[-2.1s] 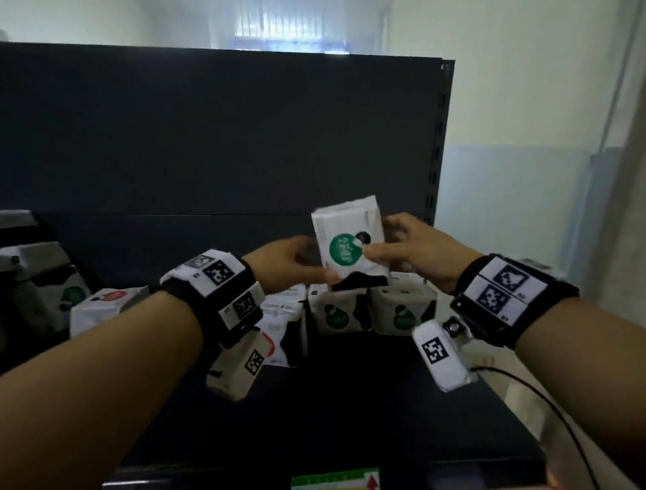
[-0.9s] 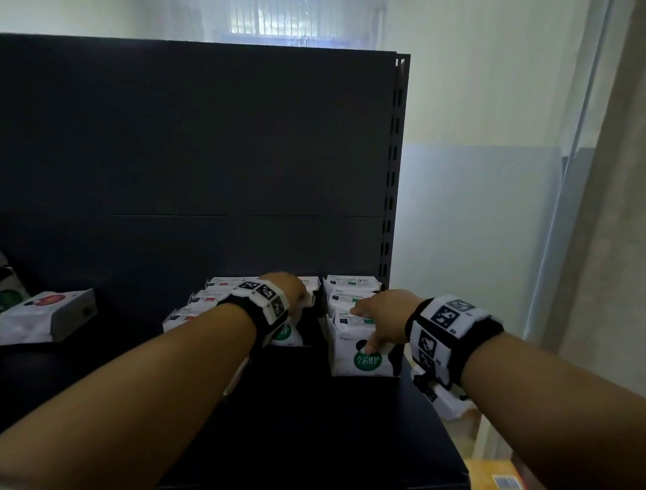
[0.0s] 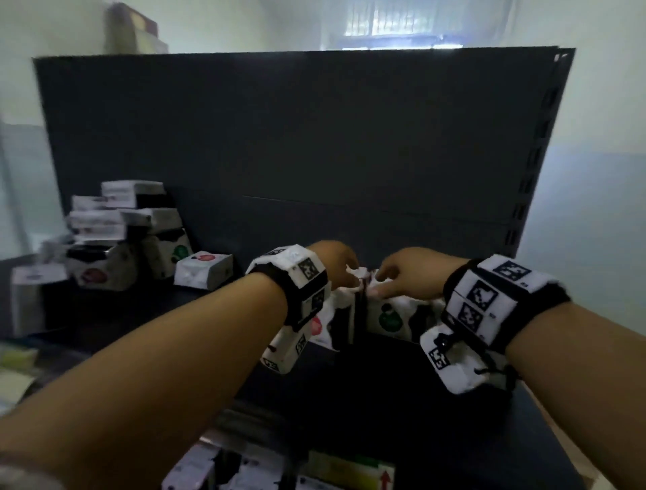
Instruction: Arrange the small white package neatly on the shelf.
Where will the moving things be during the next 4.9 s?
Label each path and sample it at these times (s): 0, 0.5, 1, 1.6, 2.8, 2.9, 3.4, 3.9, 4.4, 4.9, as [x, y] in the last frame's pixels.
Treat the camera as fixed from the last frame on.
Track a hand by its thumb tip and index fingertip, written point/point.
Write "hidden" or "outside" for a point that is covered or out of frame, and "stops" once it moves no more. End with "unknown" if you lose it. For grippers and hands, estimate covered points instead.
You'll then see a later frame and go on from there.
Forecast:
white package with red logo: [204, 270] [204, 270] [199, 271] [206, 280] [327, 230] [322, 220] [325, 220] [343, 266] [305, 327] [305, 334]
white package with red logo: [40, 298] [40, 298] [40, 298] [42, 298] [228, 315] [228, 315] [228, 315] [228, 315] [230, 310] [249, 277]
left hand: [357, 278]/[353, 264] [166, 236]/[164, 233] [91, 238]/[76, 239] [76, 277]/[79, 259] [276, 243]/[279, 241] [281, 199]/[291, 221] [300, 222]/[317, 185] [334, 232]/[351, 170] [244, 308]/[249, 280] [234, 272]/[246, 257]
right hand: [362, 291]/[373, 280] [195, 259]/[219, 256] [181, 268]/[198, 255] [187, 278]/[190, 277] [320, 208]/[331, 177] [315, 208]/[328, 161] [308, 253]/[340, 164] [331, 270]/[338, 202] [291, 333]/[315, 291] [294, 346]/[316, 303]

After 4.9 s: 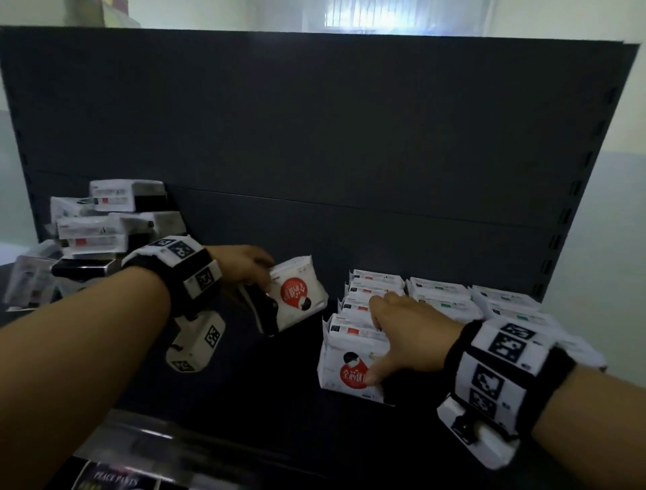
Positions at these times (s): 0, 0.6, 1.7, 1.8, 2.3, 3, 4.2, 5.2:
white package with red logo: [287, 295] [315, 226] [323, 293] [321, 292] [316, 283] stops
left hand: [269, 290]/[276, 271] [295, 232]/[274, 165] [318, 287]/[324, 268] [316, 288]/[322, 269] [334, 347]/[352, 292] [311, 353]/[315, 302] [8, 252]/outside [70, 268]/[59, 246]
right hand: [360, 380]/[375, 326] [331, 240]/[331, 221] [375, 307]/[372, 285] [375, 307]/[371, 285] [386, 304]/[399, 299] [370, 310]/[380, 296] [143, 256]/[152, 265] [112, 220]/[126, 225]

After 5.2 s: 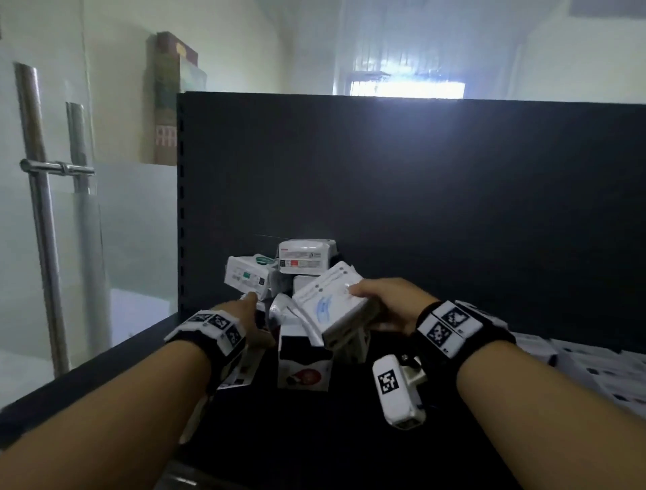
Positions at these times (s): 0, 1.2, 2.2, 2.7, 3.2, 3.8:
white package with red logo: [331, 301] [578, 359] [555, 343] [555, 365] [518, 379] hidden
white package with red logo: [245, 362] [432, 412] [473, 446] [439, 432] [418, 422] [444, 435]
left hand: [275, 340]/[252, 312] [414, 361]/[406, 362] [535, 343]/[507, 319] [437, 400]/[407, 358] [406, 418]/[378, 369] [425, 437]/[415, 361]
right hand: [347, 294]/[350, 297] [600, 346]/[551, 347] [601, 329]/[580, 306] [583, 387]/[569, 343] [540, 358]/[533, 344] [427, 407]/[415, 363]

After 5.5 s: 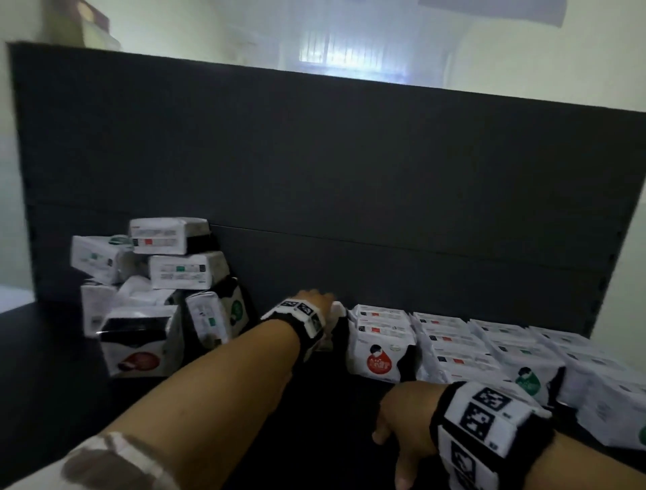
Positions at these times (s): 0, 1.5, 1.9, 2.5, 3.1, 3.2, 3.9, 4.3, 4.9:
white package with red logo: [332, 325] hidden hidden [311, 311] stops
white package with red logo: [170, 235] [163, 239] [195, 215] [341, 333] [306, 365] [302, 365] [312, 344] hidden hidden
white package with red logo: [141, 341] hidden [164, 348] [183, 349] [190, 366] [189, 364] [176, 358] [207, 332] [339, 345]
right hand: [399, 468]/[377, 435] [174, 258]/[158, 210] [194, 209]/[208, 205] [340, 316]/[347, 321] [300, 359]/[318, 348] [299, 363]/[314, 355] [317, 346]/[321, 330] [200, 346]/[202, 269] [400, 341]/[397, 302]

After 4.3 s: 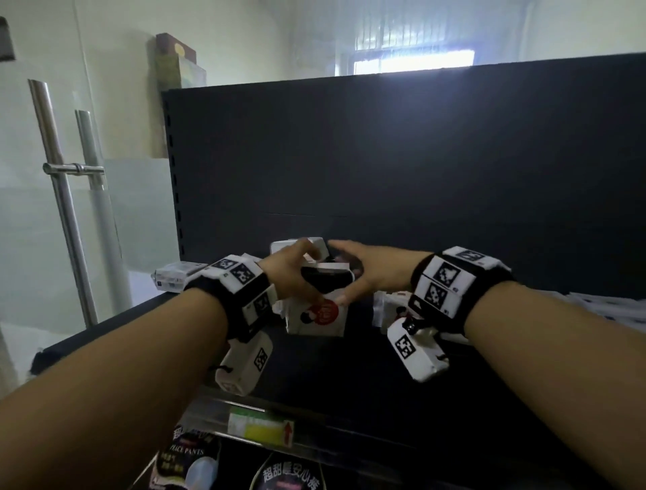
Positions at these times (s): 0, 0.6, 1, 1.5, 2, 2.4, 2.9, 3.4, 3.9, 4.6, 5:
white package with red logo: [319, 301] [433, 315] [457, 343] [478, 336] stops
white package with green logo: [180, 276] [180, 276] [180, 276] [180, 276] [180, 276] [180, 276] [180, 276] [180, 276] [189, 278] [165, 296] [193, 320]
white package with red logo: [237, 282] [237, 282] [237, 282] [237, 282] [237, 282] [237, 282] [237, 282] [237, 282] [230, 290] [231, 288] [275, 332]
left hand: [319, 298]/[317, 256] [430, 325]/[430, 282] [466, 342]/[462, 311] [450, 325]/[434, 303] [204, 293]/[197, 289] [99, 284]/[91, 288] [131, 250]/[127, 252] [181, 262]/[174, 260] [195, 279]/[189, 262] [182, 278]/[168, 285] [220, 289]/[216, 292]
right hand: [335, 301]/[323, 247] [498, 301]/[491, 269] [585, 344]/[574, 311] [522, 336]/[519, 312] [307, 289]/[315, 297] [275, 292]/[283, 300] [212, 252]/[215, 255] [214, 258]/[231, 256] [224, 276]/[228, 271] [233, 257]/[237, 269] [279, 291]/[285, 307]

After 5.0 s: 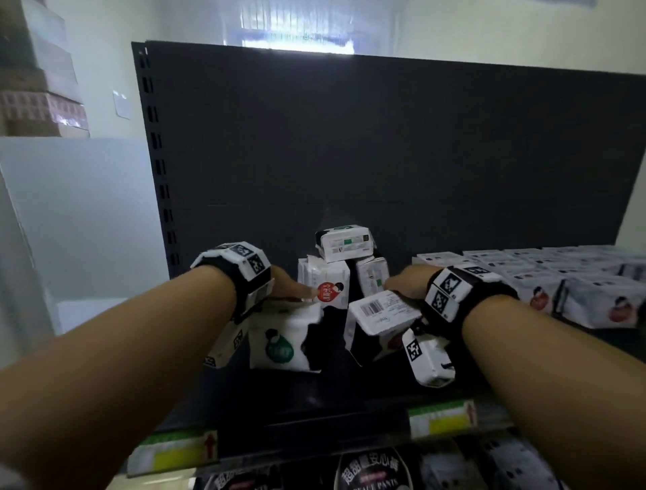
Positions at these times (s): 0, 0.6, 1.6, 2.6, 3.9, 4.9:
white package with green logo: [286, 335] [293, 336] [293, 337] [320, 335] outside [615, 286]
white package with red logo: [381, 325] [377, 327] [374, 301] [475, 306] [487, 300] [487, 300]
left hand: [319, 292]/[289, 298] [287, 334]/[293, 311] [287, 337]/[293, 312] [342, 341]/[319, 300] [621, 276]/[586, 266] [611, 292]/[590, 287]
right hand: [385, 282]/[398, 297] [368, 335]/[355, 294] [396, 312]/[402, 306] [478, 307]/[481, 279] outside [642, 275]/[626, 270]

